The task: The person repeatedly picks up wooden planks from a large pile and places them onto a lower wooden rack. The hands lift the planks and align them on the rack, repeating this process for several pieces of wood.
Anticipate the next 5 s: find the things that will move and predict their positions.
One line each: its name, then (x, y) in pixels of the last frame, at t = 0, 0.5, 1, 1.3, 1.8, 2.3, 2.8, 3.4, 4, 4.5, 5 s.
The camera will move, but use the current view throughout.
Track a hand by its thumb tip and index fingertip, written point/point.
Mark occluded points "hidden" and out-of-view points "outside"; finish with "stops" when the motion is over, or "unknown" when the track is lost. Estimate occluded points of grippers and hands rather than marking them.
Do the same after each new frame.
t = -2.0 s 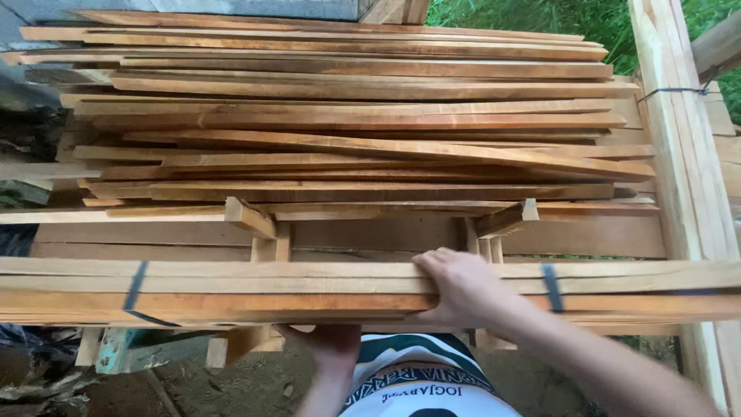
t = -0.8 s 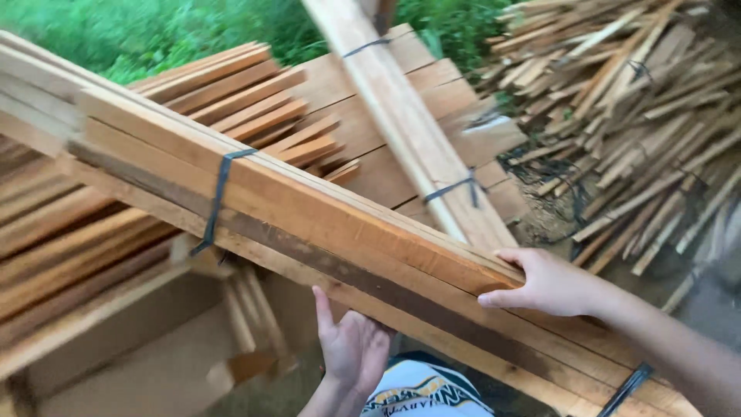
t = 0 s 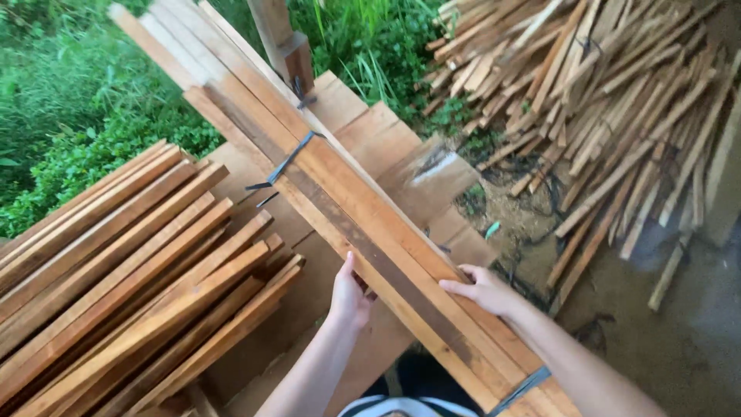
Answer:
strapped bundle of wooden planks: (370, 249) (363, 213) (362, 207) (359, 199) (351, 201) (352, 186) (361, 191) (377, 192) (392, 203) (385, 204) (375, 196)
left hand: (351, 248)/(362, 256) (343, 197)/(337, 219) (349, 184)/(338, 210) (343, 192)/(332, 207) (332, 197)/(324, 207) (366, 240)/(355, 253) (425, 274)/(409, 282) (474, 324)/(453, 334) (475, 329)/(458, 332) (469, 335)/(474, 333) (469, 331)/(461, 337)
right hand: (443, 287)/(447, 279) (401, 243)/(408, 246) (403, 225)/(406, 232) (396, 219)/(399, 226) (386, 218)/(391, 225) (442, 239)/(440, 237) (467, 301)/(478, 292) (502, 309)/(501, 311) (509, 310)/(499, 309) (496, 313)/(496, 312) (492, 312)/(492, 312)

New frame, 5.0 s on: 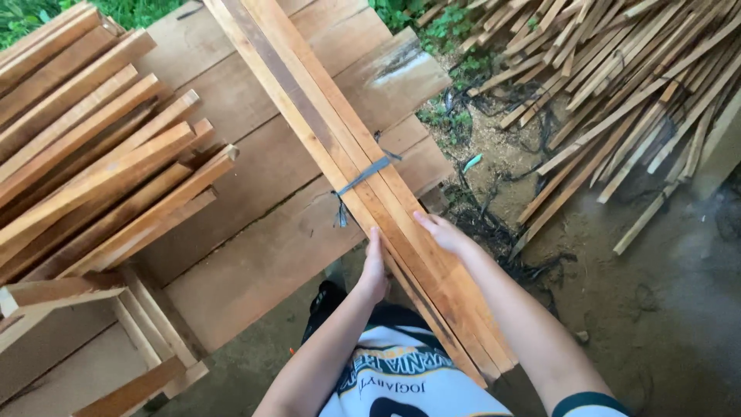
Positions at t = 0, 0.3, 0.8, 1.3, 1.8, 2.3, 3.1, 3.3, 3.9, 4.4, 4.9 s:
left hand: (373, 220)/(376, 234) (310, 207)/(324, 223) (258, 106)/(273, 124) (297, 88)/(291, 113) (308, 110)/(295, 124) (274, 136)/(244, 105) (217, 299)/(171, 277) (147, 344)/(93, 328) outside outside outside
right hand: (408, 212)/(416, 218) (398, 175)/(414, 176) (330, 111)/(354, 114) (326, 105)/(341, 110) (321, 101)/(353, 103) (285, 131)/(303, 100) (228, 301)/(229, 265) (155, 349)/(147, 313) outside outside/(3, 323) (28, 296)/(42, 264)

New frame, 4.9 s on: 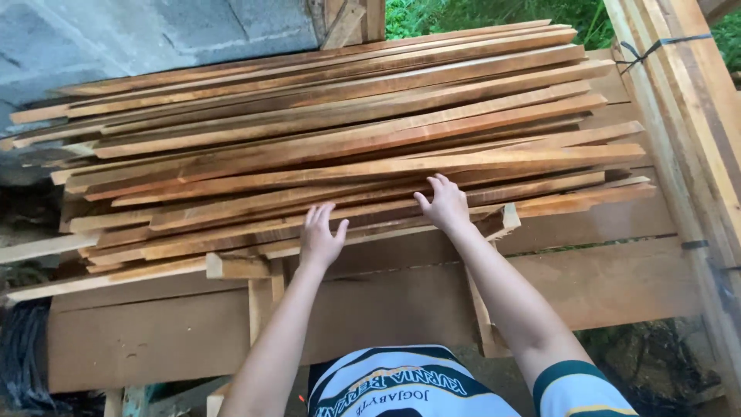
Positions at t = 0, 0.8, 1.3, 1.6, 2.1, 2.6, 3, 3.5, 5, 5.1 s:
slim brown wooden plank: (388, 181) (393, 179) (378, 191) (380, 237) (377, 257) (376, 266) (379, 302) (380, 318) stops
left hand: (347, 222)/(334, 206) (341, 204)/(335, 187) (297, 215)/(294, 194) (321, 270)/(312, 255) (343, 276)/(341, 258) (337, 283)/(332, 267) (341, 318)/(336, 303) (338, 335)/(335, 317) (346, 336)/(340, 324) (351, 335)/(339, 323)
right hand: (416, 195)/(429, 179) (408, 190)/(415, 161) (424, 195)/(431, 172) (430, 241)/(444, 223) (423, 264)/(431, 246) (411, 272)/(418, 255) (415, 307)/(421, 290) (420, 324)/(423, 308) (404, 327)/(414, 308) (402, 328)/(412, 308)

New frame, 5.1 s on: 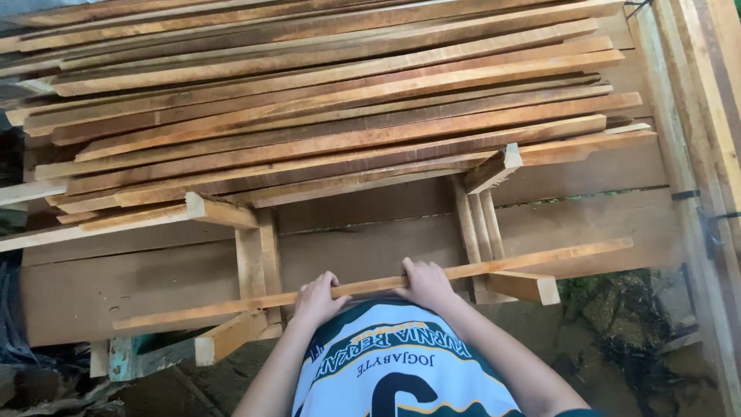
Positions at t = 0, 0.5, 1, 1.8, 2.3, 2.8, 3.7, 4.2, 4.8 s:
tan wooden plank with a dark side: (366, 160) (366, 160) (366, 160) (368, 164) (365, 154) (378, 263) (378, 274) (378, 275) (383, 268)
left hand: (346, 299)/(335, 288) (339, 290)/(335, 283) (345, 267)/(340, 264) (313, 210)/(308, 180) (298, 186)/(298, 167) (337, 283)/(319, 280) (346, 300)/(338, 275) (344, 301)/(338, 278) (344, 301)/(337, 272)
right hand: (398, 292)/(408, 273) (393, 284)/(403, 271) (391, 261)/(403, 248) (396, 191)/(408, 156) (405, 170)/(411, 149) (402, 271)/(416, 261) (390, 280)/(409, 271) (389, 280)/(407, 271) (401, 281)/(410, 261)

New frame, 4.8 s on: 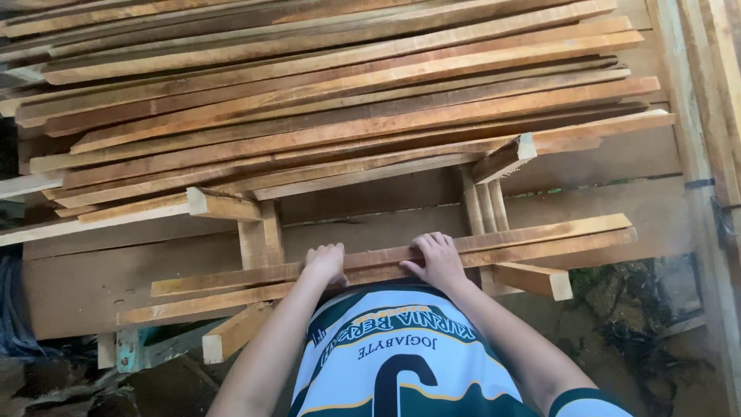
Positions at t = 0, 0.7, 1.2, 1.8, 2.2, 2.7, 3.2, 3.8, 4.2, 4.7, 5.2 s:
tan wooden plank with a dark side: (387, 256) (387, 258) (380, 260) (381, 256) (384, 258) (382, 256) (381, 252) (383, 257) (379, 260) (395, 240) (395, 240)
left hand: (346, 286)/(339, 256) (347, 284)/(344, 262) (339, 288)/(331, 267) (346, 291)/(339, 259) (348, 288)/(339, 261) (349, 290)/(338, 263) (345, 284)/(336, 249) (351, 288)/(340, 259) (367, 278)/(341, 263) (344, 82)/(330, 77) (294, 56)/(263, 30)
right hand: (404, 266)/(414, 245) (402, 273)/(419, 253) (389, 266)/(409, 254) (403, 279)/(411, 248) (392, 263)/(414, 255) (395, 263)/(410, 245) (392, 255)/(396, 238) (381, 265)/(406, 253) (378, 256)/(402, 255) (373, 72)/(384, 56) (371, 52)/(382, 7)

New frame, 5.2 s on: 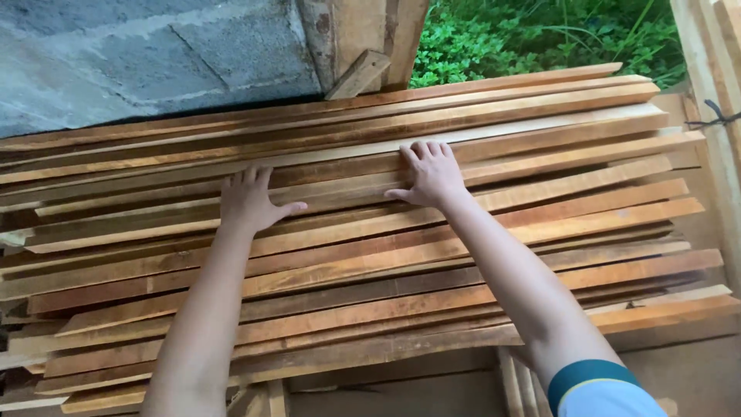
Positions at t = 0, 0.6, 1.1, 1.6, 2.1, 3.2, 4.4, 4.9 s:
long orange wooden plank: (365, 193) (363, 198) (391, 273) (391, 273) (391, 273) (391, 273) (389, 298) (401, 412)
pale cream wooden plank: (342, 154) (342, 154) (342, 154) (344, 153) (346, 166) (368, 344) stops
pale cream wooden plank: hidden hidden (338, 186) (345, 183) (347, 186) (363, 354) (363, 354) hidden
left hand: (304, 204)/(270, 170) (293, 221)/(276, 220) (293, 189)/(267, 167) (290, 199)/(276, 159) (287, 202)/(274, 168) (342, 322)/(337, 295) (330, 324)/(330, 286) outside/(326, 416)
right hand: (391, 195)/(403, 147) (414, 210)/(416, 189) (407, 180)/(416, 149) (410, 183)/(411, 137) (413, 184)/(413, 149) (457, 314)/(454, 282) (461, 304)/(458, 280) outside/(487, 383)

